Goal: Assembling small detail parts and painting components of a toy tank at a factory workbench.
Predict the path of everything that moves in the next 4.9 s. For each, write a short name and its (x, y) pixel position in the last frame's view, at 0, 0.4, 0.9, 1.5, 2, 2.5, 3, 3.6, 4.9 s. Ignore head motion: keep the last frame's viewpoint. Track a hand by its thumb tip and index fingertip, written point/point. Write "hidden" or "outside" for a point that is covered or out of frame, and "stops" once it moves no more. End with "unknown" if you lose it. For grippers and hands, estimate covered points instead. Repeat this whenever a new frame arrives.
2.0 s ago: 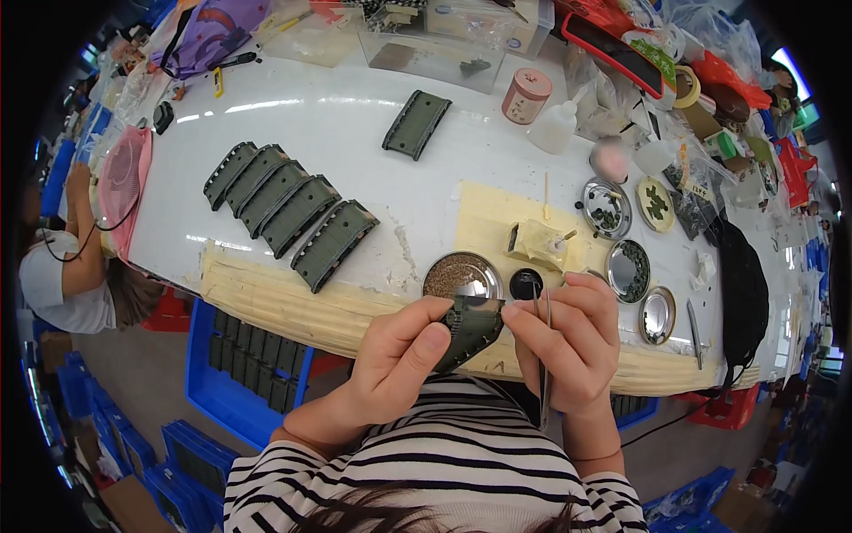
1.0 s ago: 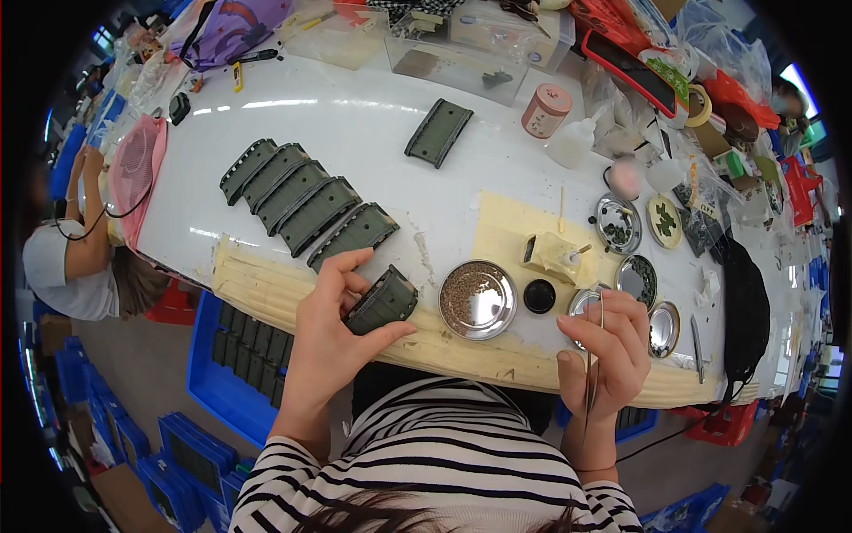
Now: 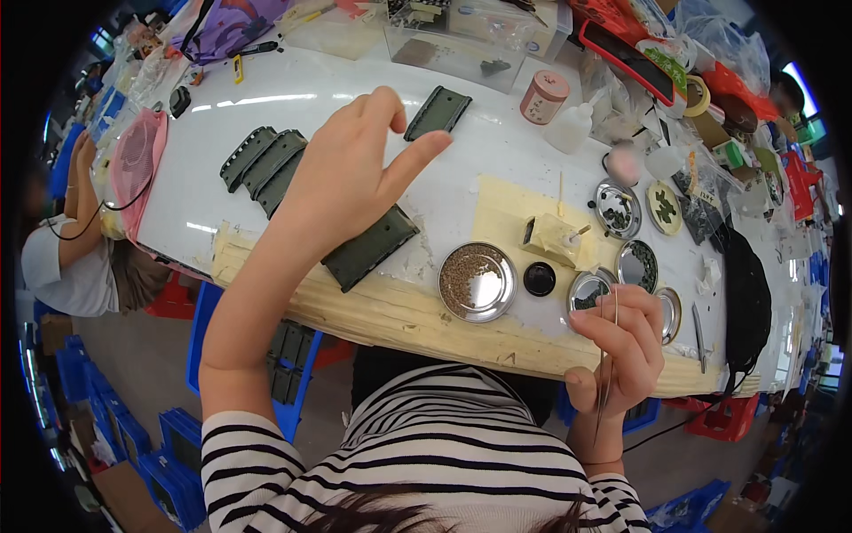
green toy tank hull: (438, 115) (441, 138) (520, 349) (486, 311) (495, 310) (522, 309) (517, 311) (517, 313) (453, 301)
metal tweezers: (606, 360) (656, 379) (580, 401) (643, 320) (641, 310) (635, 360) (637, 347) (634, 351) (595, 312)
left hand: (421, 143)/(390, 128) (419, 175)/(439, 101) (500, 383)/(524, 286) (479, 301)/(492, 271) (489, 304)/(503, 271) (538, 321)/(549, 309) (532, 322)/(546, 317) (534, 326)/(545, 324) (445, 290)/(446, 248)
right hand: (545, 372)/(578, 315) (599, 362)/(635, 346) (519, 407)/(562, 382) (613, 297)/(614, 291) (608, 293)/(610, 292) (574, 342)/(590, 320) (589, 337)/(584, 322) (586, 338)/(578, 323) (555, 290)/(557, 277)

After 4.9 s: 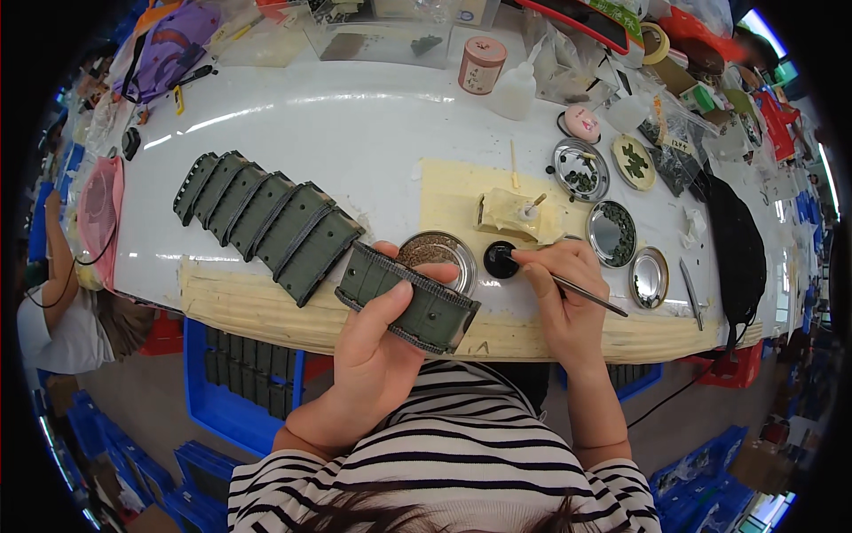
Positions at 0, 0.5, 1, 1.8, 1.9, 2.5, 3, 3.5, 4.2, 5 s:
green toy tank hull: (407, 298) (408, 294) (405, 289) (421, 287) (420, 288) (420, 287) (420, 288) (422, 292) (427, 296) (441, 283)
metal tweezers: (570, 286) (568, 286) (577, 291) (580, 325) (580, 325) (575, 324) (571, 332) (570, 340) (574, 355) (572, 382)
left hand: (396, 288)/(393, 244) (395, 280)/(396, 237) (390, 275)/(395, 238) (409, 273)/(414, 243) (410, 273)/(414, 243) (410, 273)/(416, 244) (410, 275)/(416, 245) (413, 279)/(418, 249) (416, 282)/(422, 249) (418, 251)/(457, 223)
right hand: (522, 268)/(523, 255) (520, 269)/(521, 255) (532, 273)/(528, 261) (525, 316)/(507, 297) (523, 316)/(506, 297) (519, 313)/(504, 294) (513, 316)/(499, 301) (513, 321)/(499, 309) (526, 336)/(508, 323) (522, 408)/(516, 339)

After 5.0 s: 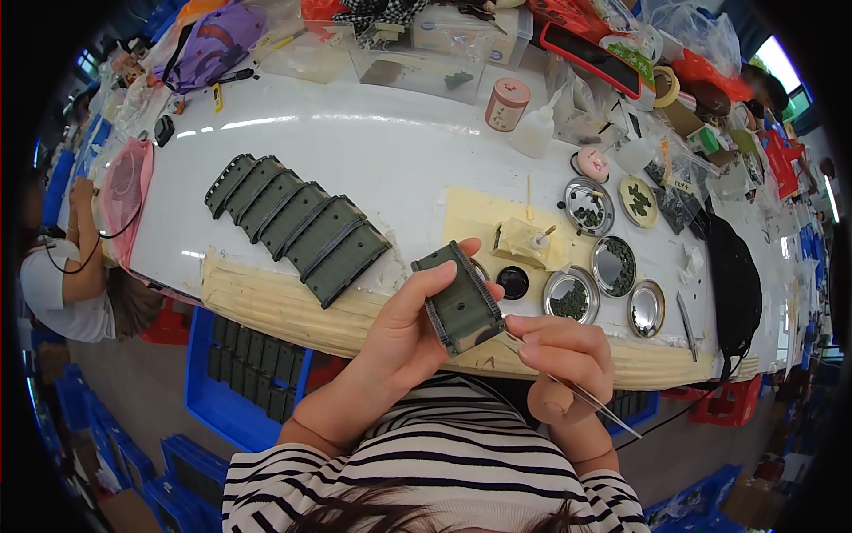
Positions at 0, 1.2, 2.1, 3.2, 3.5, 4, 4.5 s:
green toy tank hull: (458, 297) (454, 286) (457, 287) (450, 257) (429, 255) (386, 253) (391, 262)
metal tweezers: (570, 385) (553, 388) (558, 381) (552, 392) (567, 365) (509, 295) (530, 299)
left hand: (442, 266)/(475, 246) (440, 257)/(470, 230) (443, 259)/(471, 234) (378, 214)/(458, 247) (363, 213)/(429, 216) (386, 248)/(384, 212) (396, 262)/(408, 244)
right hand: (524, 407)/(522, 346) (495, 377)/(503, 343) (501, 371)/(506, 339) (480, 379)/(496, 337) (500, 354)/(515, 307) (469, 291)/(471, 283) (479, 288)/(478, 275)

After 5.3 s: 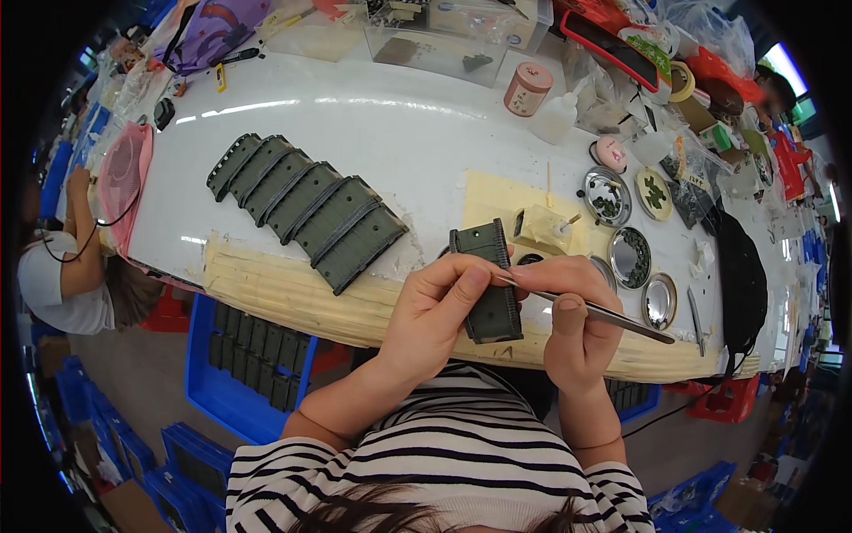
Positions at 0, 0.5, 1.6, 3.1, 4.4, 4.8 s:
green toy tank hull: (486, 281) (473, 269) (459, 275) (465, 268) (473, 271) (481, 274)
metal tweezers: (586, 309) (588, 307) (589, 300) (585, 346) (567, 390) (564, 407)
left hand: (475, 269)/(503, 280) (482, 275)/(500, 274) (461, 281)/(454, 219) (446, 256)/(468, 230) (453, 263)/(475, 223) (457, 268)/(484, 219)
right hand: (548, 298)/(524, 278) (544, 293)/(520, 276) (556, 277)/(550, 274) (546, 329)/(525, 311) (511, 371)/(516, 335) (499, 396)/(515, 348)

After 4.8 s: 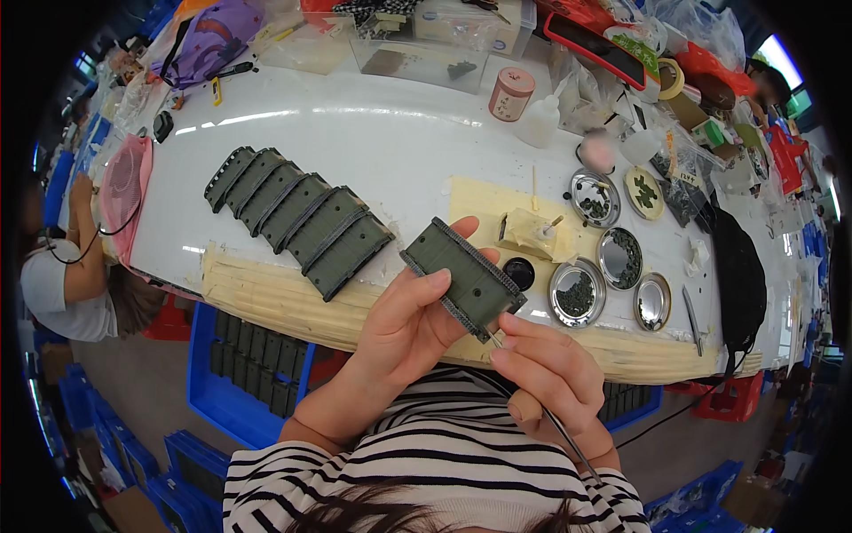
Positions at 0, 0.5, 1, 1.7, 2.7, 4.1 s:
green toy tank hull: (463, 278) (471, 276) (464, 240) (466, 239) (475, 271) (476, 275)
metal tweezers: (546, 409) (582, 419) (584, 418) (577, 414) (608, 367) (596, 363)
left hand: (438, 272)/(467, 225) (415, 242)/(474, 221) (401, 221)/(482, 232) (403, 217)/(479, 235) (433, 250)/(450, 197) (442, 256)/(454, 205)
right hand: (481, 398)/(495, 350) (530, 447)/(534, 369) (538, 415)/(544, 367) (530, 437)/(531, 359) (588, 364)/(559, 314) (544, 374)/(545, 316)

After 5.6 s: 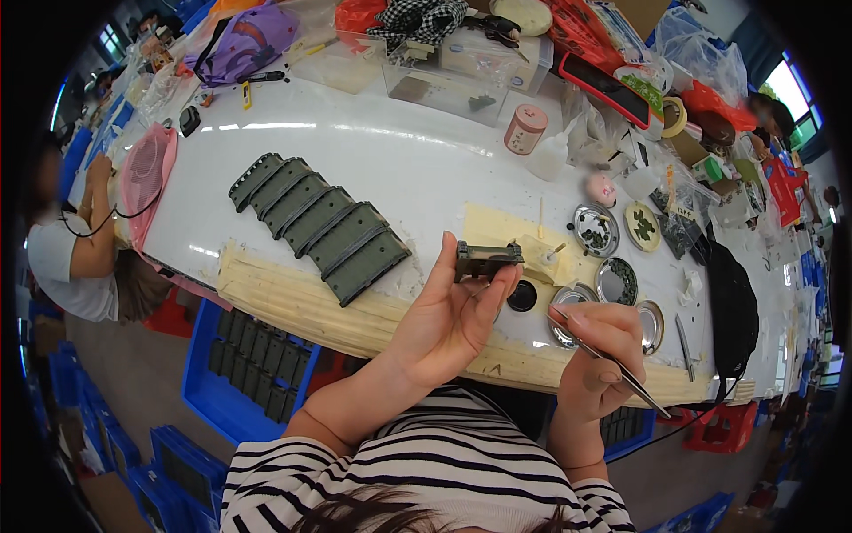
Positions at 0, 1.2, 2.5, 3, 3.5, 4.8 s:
green toy tank hull: (487, 260) (498, 378) (476, 341) (505, 324) (492, 315) (498, 328)
metal tweezers: (611, 365) (661, 348) (631, 299) (609, 364) (570, 378) (567, 379)
tiny green detail part: hidden hidden hidden (539, 308) (519, 318) (538, 310)
left hand: (439, 236)/(502, 254) (483, 410)/(523, 373) (480, 361)/(495, 293) (516, 336)/(530, 337) (507, 319)/(520, 320) (502, 340)/(479, 249)
right hand: (607, 381)/(573, 316) (659, 323)/(652, 299) (627, 297)/(628, 279) (555, 330)/(558, 317) (530, 327)/(532, 310) (543, 320)/(557, 307)

